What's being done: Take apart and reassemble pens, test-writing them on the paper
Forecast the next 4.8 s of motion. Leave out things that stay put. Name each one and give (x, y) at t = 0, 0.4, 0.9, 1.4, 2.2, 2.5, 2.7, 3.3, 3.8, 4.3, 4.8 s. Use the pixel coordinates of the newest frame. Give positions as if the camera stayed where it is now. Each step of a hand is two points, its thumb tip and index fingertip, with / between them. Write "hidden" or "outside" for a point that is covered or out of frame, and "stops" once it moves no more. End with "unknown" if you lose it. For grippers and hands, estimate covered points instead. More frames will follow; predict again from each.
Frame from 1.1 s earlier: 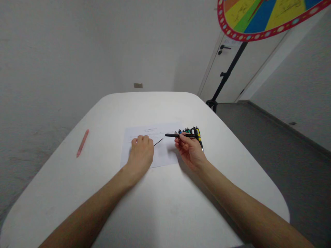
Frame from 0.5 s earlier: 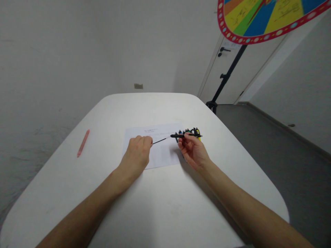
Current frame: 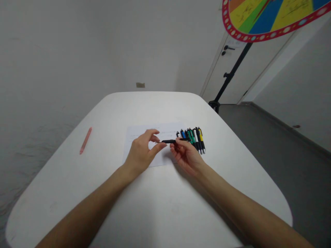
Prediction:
small pen spring: hidden hidden (149, 147) (158, 142) (160, 143) hidden hidden hidden hidden hidden hidden
left hand: (161, 141)/(158, 134) (148, 147)/(147, 149) (148, 147)/(146, 148) (155, 143)/(156, 145) (157, 144)/(159, 146) (157, 144)/(159, 146) (159, 145)/(158, 147) (143, 148)/(143, 148) (157, 144)/(155, 144) (158, 144)/(155, 145) (159, 143)/(159, 147)
right hand: (174, 139)/(178, 138) (180, 136)/(183, 136) (180, 135)/(184, 135) (179, 136)/(184, 135) (177, 138)/(182, 135) (176, 139)/(182, 136) (174, 141)/(180, 137) (176, 139)/(181, 137) (176, 140)/(178, 137) (172, 142)/(173, 140) (173, 139)/(174, 141)

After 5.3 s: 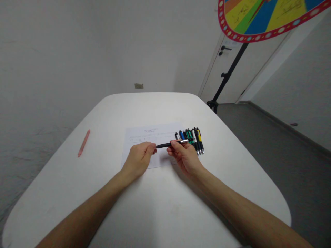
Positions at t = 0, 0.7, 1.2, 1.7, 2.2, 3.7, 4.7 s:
black click pen: (174, 144) (174, 146) (175, 144) (196, 136) (202, 136) (184, 129) (204, 122)
left hand: (156, 145)/(157, 152) (160, 151)/(159, 154) (159, 151)/(159, 155) (165, 168)/(166, 151) unknown
right hand: (171, 141)/(171, 142) (170, 141)/(172, 146) (172, 142)/(173, 141) (195, 125)/(196, 130) (217, 117)/(204, 133) (177, 131)/(177, 133) (205, 105)/(196, 120)

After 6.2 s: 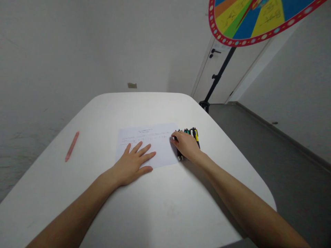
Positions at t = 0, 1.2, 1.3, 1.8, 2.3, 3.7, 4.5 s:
black click pen: (177, 146) (175, 146) (177, 146) (178, 143) (180, 138) stops
pink pen: (72, 147) (75, 138) (72, 139) (115, 133) (150, 140) (169, 143) (170, 142)
right hand: (173, 139)/(172, 137) (174, 148)/(172, 148) (176, 147)/(174, 149) (175, 145)/(173, 146) (164, 147)/(159, 148) (173, 138)/(169, 140) (173, 138)/(170, 139)

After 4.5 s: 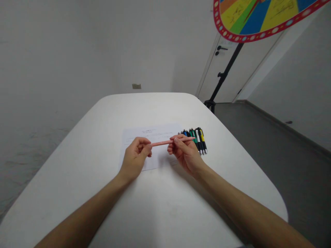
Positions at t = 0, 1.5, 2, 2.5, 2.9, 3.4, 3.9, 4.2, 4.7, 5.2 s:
pink pen: (172, 142) (158, 147) (157, 149) (167, 139) (175, 144) (175, 144) (176, 144) (176, 144) (178, 144) (181, 143)
left hand: (151, 144)/(150, 147) (149, 146)/(151, 142) (146, 145)/(146, 152) (147, 141)/(147, 152) (153, 144)/(156, 152) (156, 149)/(153, 149) (154, 147)/(153, 149) (155, 148)/(154, 151) (152, 144)/(152, 152) (142, 148)/(143, 148)
right hand: (175, 138)/(172, 140) (164, 151)/(158, 151) (165, 150)/(163, 152) (175, 135)/(175, 133) (166, 141)/(169, 146) (166, 141)/(169, 146) (166, 142)/(169, 146) (166, 142)/(169, 146) (169, 141)/(172, 144) (170, 138)/(176, 141)

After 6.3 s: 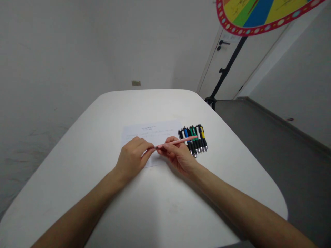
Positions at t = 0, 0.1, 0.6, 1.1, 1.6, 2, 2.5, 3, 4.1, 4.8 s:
pink pen: (177, 142) (178, 141) (183, 139) (181, 140) (179, 141) (179, 141) (191, 134) (184, 136) (160, 142) (158, 142)
clear and black ink refill: hidden hidden hidden hidden hidden (156, 148) (150, 140) (152, 145) (146, 145) (146, 145)
small pen spring: hidden (155, 147) (151, 148) (148, 149) (145, 149) stops
left hand: (155, 149)/(155, 151) (154, 149)/(154, 151) (146, 151)/(145, 153) (147, 148)/(144, 150) (153, 146)/(154, 146) (155, 148)/(154, 151) (139, 146)/(138, 149) (150, 154)/(147, 156) (129, 142)/(127, 146) (125, 142)/(123, 144)
right hand: (163, 144)/(169, 143) (162, 145)/(169, 143) (167, 141)/(175, 139) (166, 143)/(173, 140) (164, 144)/(171, 142) (163, 145)/(170, 143) (175, 135)/(181, 135) (169, 140)/(176, 137) (159, 153)/(157, 149) (158, 152)/(157, 147)

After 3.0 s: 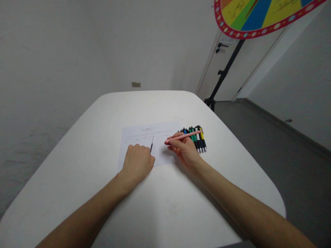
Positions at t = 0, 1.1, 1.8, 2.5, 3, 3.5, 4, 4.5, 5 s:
pink pen: (183, 136) (160, 143) (157, 143) (166, 141) (169, 135) (170, 132) (181, 129) (180, 132) (175, 142)
clear and black ink refill: (152, 145) (146, 145) (146, 145) (146, 145) (146, 145) (152, 139) (151, 140) (161, 148) (156, 146)
left hand: (150, 154)/(147, 157) (129, 142)/(127, 146) (125, 142)/(123, 144) (131, 141)/(129, 143) (150, 148)/(145, 148) (151, 145)/(148, 145) (145, 146)/(145, 150) (150, 155)/(150, 157) (160, 146)/(157, 145)
right hand: (169, 140)/(175, 138) (159, 153)/(156, 150) (158, 152)/(157, 147) (164, 150)/(164, 144) (170, 143)/(166, 137) (172, 140)/(168, 135) (178, 130)/(179, 127) (174, 132)/(179, 130) (165, 142)/(171, 143)

